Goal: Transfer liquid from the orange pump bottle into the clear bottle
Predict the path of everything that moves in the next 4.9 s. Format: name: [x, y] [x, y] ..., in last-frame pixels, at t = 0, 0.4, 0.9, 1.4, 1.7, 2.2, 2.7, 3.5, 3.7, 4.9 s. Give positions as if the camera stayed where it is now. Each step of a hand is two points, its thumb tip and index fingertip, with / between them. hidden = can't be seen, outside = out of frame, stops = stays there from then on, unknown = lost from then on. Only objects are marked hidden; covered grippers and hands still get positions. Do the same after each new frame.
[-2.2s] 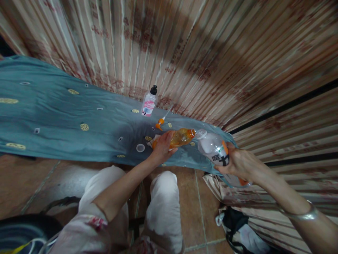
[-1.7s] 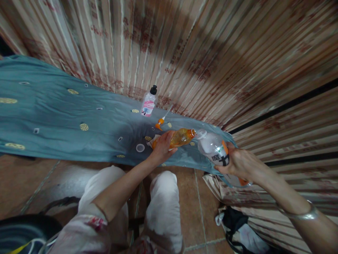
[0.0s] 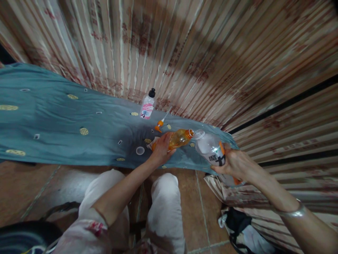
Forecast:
orange translucent pump bottle: [173, 140] [174, 140] [173, 138] [172, 138] [173, 138] [172, 138] [168, 133] [168, 135] [169, 137] [171, 138]
large clear bottle with orange and white label: [217, 156] [208, 156] [199, 146] [195, 144] [196, 146] [196, 144] [196, 157] [201, 157] [200, 153] [209, 156]
left hand: [174, 149]/[174, 134] [174, 148]/[173, 133] [173, 147]/[171, 132] [173, 147]/[170, 132] [172, 147]/[168, 132] [172, 147]/[168, 132] [170, 143]/[164, 128] [169, 145]/[164, 129] [169, 145]/[164, 129] [171, 146]/[169, 131]
right hand: [212, 163]/[220, 153] [202, 164]/[209, 151] [191, 150]/[199, 145] [186, 146]/[198, 143] [185, 149]/[197, 145] [185, 145]/[194, 144] [187, 161]/[193, 158] [191, 164]/[202, 154] [193, 163]/[204, 147] [203, 166]/[211, 151]

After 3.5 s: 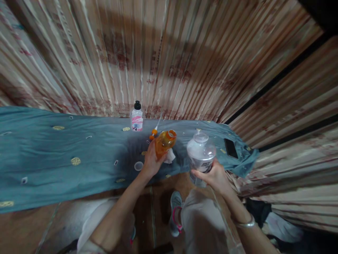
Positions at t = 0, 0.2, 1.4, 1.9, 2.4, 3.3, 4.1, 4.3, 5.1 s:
large clear bottle with orange and white label: [201, 159] [198, 155] [209, 157] [211, 156] [213, 156] [217, 156] stops
left hand: [166, 154]/[157, 139] [167, 154]/[157, 139] [169, 154]/[162, 140] stops
right hand: [192, 169]/[202, 155] [193, 169]/[202, 148] [204, 168]/[210, 150] [205, 168]/[209, 151] [209, 167]/[214, 150] [212, 166]/[217, 149] [214, 166]/[217, 150] stops

